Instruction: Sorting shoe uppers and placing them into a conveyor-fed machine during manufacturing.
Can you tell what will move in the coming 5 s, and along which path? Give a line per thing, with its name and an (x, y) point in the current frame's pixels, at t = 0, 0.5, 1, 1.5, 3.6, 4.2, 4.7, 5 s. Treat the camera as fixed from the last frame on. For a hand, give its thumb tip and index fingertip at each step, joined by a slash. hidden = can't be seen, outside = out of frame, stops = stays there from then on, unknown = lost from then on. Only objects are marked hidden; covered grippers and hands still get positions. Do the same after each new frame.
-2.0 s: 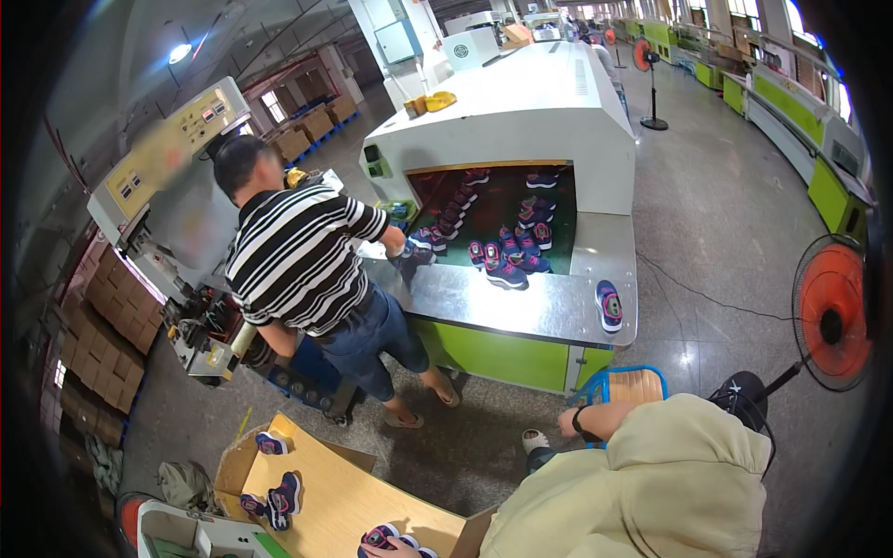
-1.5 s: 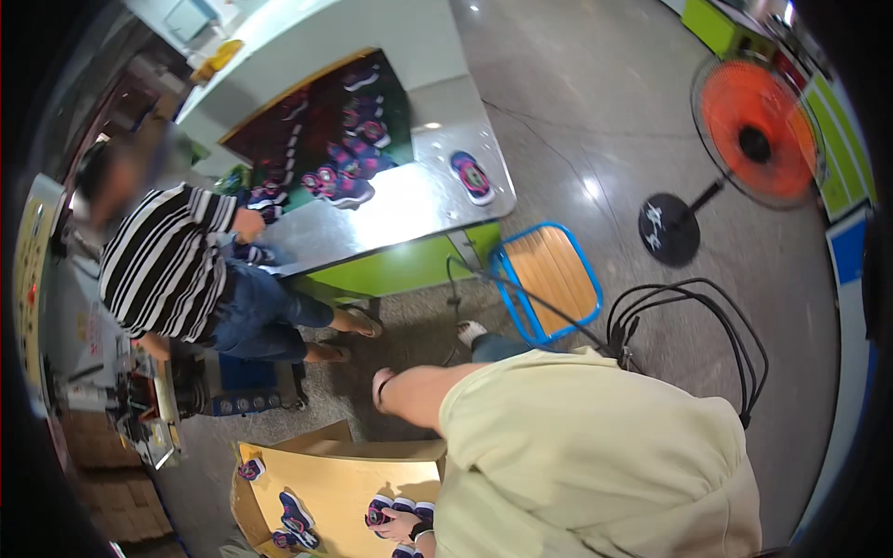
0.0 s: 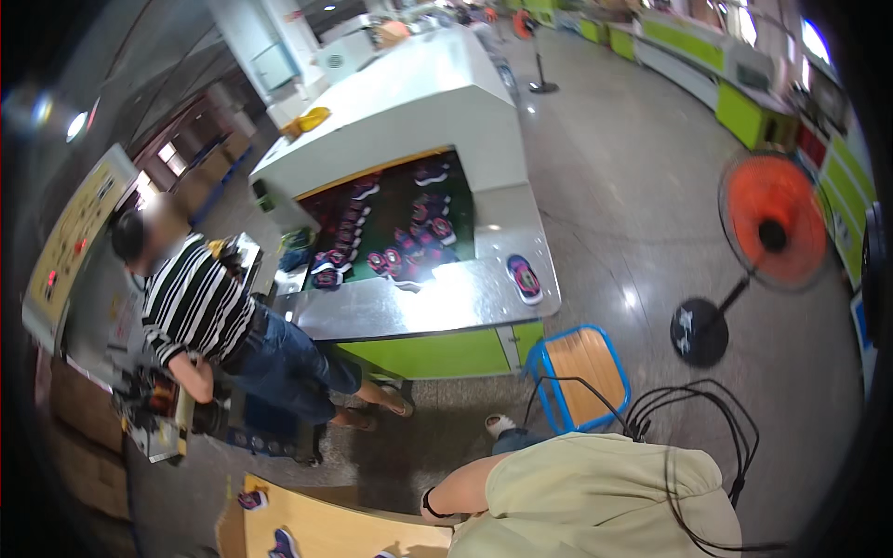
navy and pink sneaker: hidden hidden (271, 523) (271, 523) (271, 523) (273, 502) (301, 529) (298, 537)
navy and pink sneaker: (283, 544) (283, 544) (283, 544) (283, 544) (283, 544) (283, 544) (289, 550) outside
left hand: outside outside outside outside outside outside (302, 557)/outside outside
right hand: (422, 517)/(424, 511) (426, 524)/(428, 517) (444, 512)/(440, 507) (454, 512)/(450, 512) unknown

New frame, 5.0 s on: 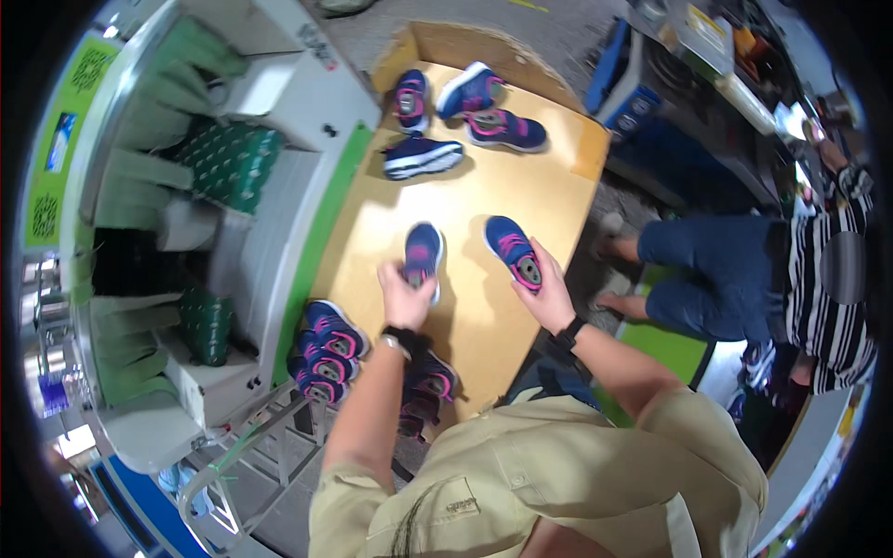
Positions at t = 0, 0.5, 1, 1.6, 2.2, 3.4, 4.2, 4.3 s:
navy and pink sneaker: (513, 252) (194, 189) (178, 196) (178, 196) (178, 196) hidden hidden hidden
navy and pink sneaker: (423, 258) (164, 322) (160, 320) (160, 320) (160, 320) hidden hidden hidden
navy and pink sneaker: (423, 156) (423, 156) (437, 164) (451, 308) (213, 341) (162, 320) stops
navy and pink sneaker: (435, 374) (435, 374) (435, 374) (435, 374) (425, 357) (187, 202) stops
navy and pink sneaker: hidden hidden hidden (439, 206) (439, 206) (363, 274) (375, 379) (370, 384)
navy and pink sneaker: (505, 130) (505, 130) (505, 130) (505, 130) (505, 130) (504, 179) (412, 348) (413, 342)
left hand: (432, 274)/(405, 260) (177, 322)/(155, 331) (370, 363)/(348, 341) (482, 328)/(442, 301) (234, 340)/(204, 334) (383, 282)/(383, 263) (414, 390)/(356, 363) (403, 392)/(353, 365)
right hand: (517, 284)/(534, 239) (230, 207)/(209, 164) (446, 149)/(453, 147) (501, 258)/(496, 273) (449, 374)/(425, 340) (503, 173)/(510, 171) (439, 381)/(412, 319) (433, 370)/(410, 314)

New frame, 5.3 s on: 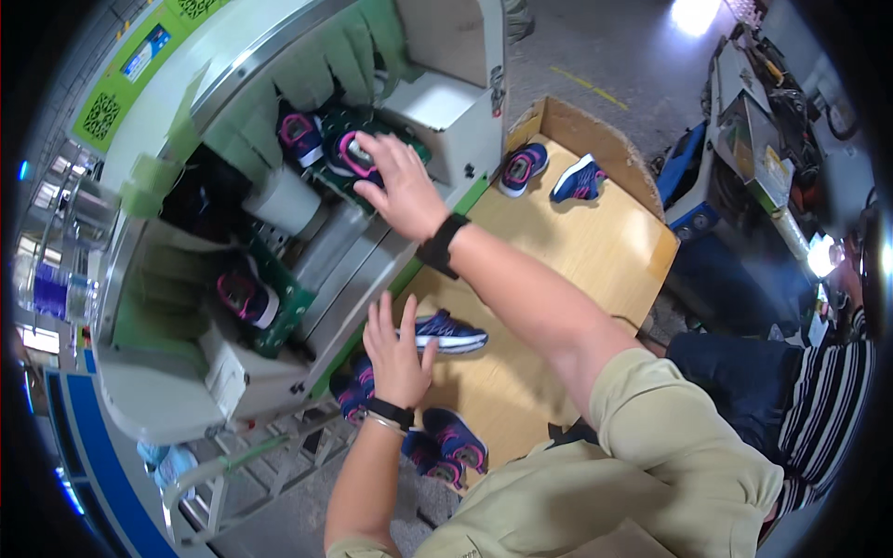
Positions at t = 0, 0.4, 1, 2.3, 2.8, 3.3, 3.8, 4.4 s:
navy and pink sneaker: (444, 333) (443, 338) (507, 385) (238, 278) stops
navy and pink sneaker: (576, 180) (573, 187) (556, 344) (343, 190) (313, 174) stops
navy and pink sneaker: (522, 167) (522, 167) (522, 167) (522, 167) (532, 165) (464, 247) (518, 363) (524, 363)
navy and pink sneaker: hidden hidden hidden (497, 241) (497, 241) (497, 241) (497, 241) (465, 355)
left hand: (429, 341)/(408, 301) (433, 349)/(402, 316) (513, 417)/(483, 388) (338, 353)/(288, 336) (400, 422)/(384, 402) (456, 388)/(439, 360) (474, 383)/(471, 388) (483, 373)/(452, 340)
right hand: (358, 186)/(365, 136) (556, 209)/(561, 177) (570, 320)/(572, 294) (352, 239)/(357, 164) (521, 156)/(538, 142) (460, 279)/(461, 242) (514, 389)/(526, 349) (537, 392)/(545, 352)

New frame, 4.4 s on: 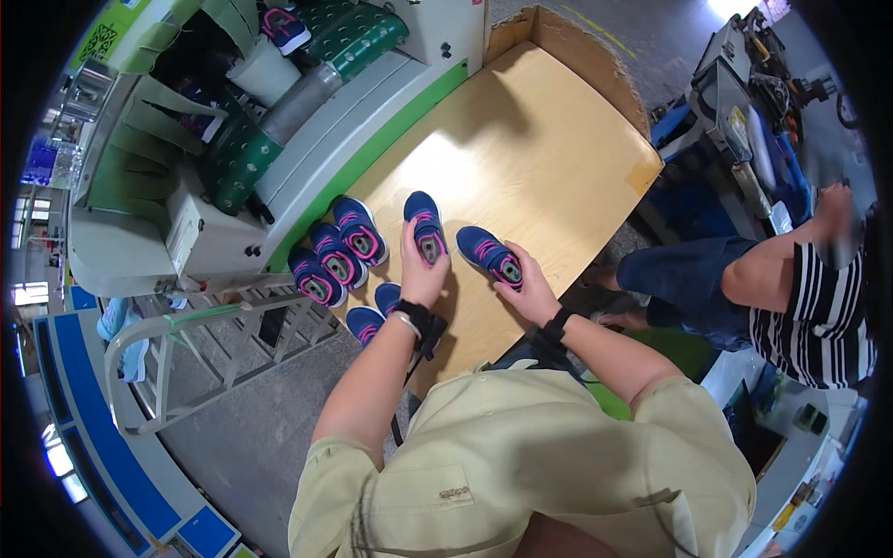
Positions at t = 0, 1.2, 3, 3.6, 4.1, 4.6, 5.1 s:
navy and pink sneaker: (488, 255) (332, 39) (332, 39) hidden hidden hidden hidden
navy and pink sneaker: (426, 230) (220, 149) hidden hidden hidden hidden hidden
navy and pink sneaker: hidden (575, 82) (443, 301) stops
left hand: (444, 257)/(415, 220) (338, 303)/(326, 279) (375, 306)/(367, 286) (448, 321)/(431, 277) (430, 300)/(429, 279) (437, 302)/(439, 291) (429, 277)/(423, 268)
right hand: (499, 285)/(511, 242) (611, 88)/(625, 96) (470, 327)/(475, 290) (521, 423)/(525, 423) (506, 471)/(506, 471) (506, 461)/(509, 456) (497, 443)/(499, 442)

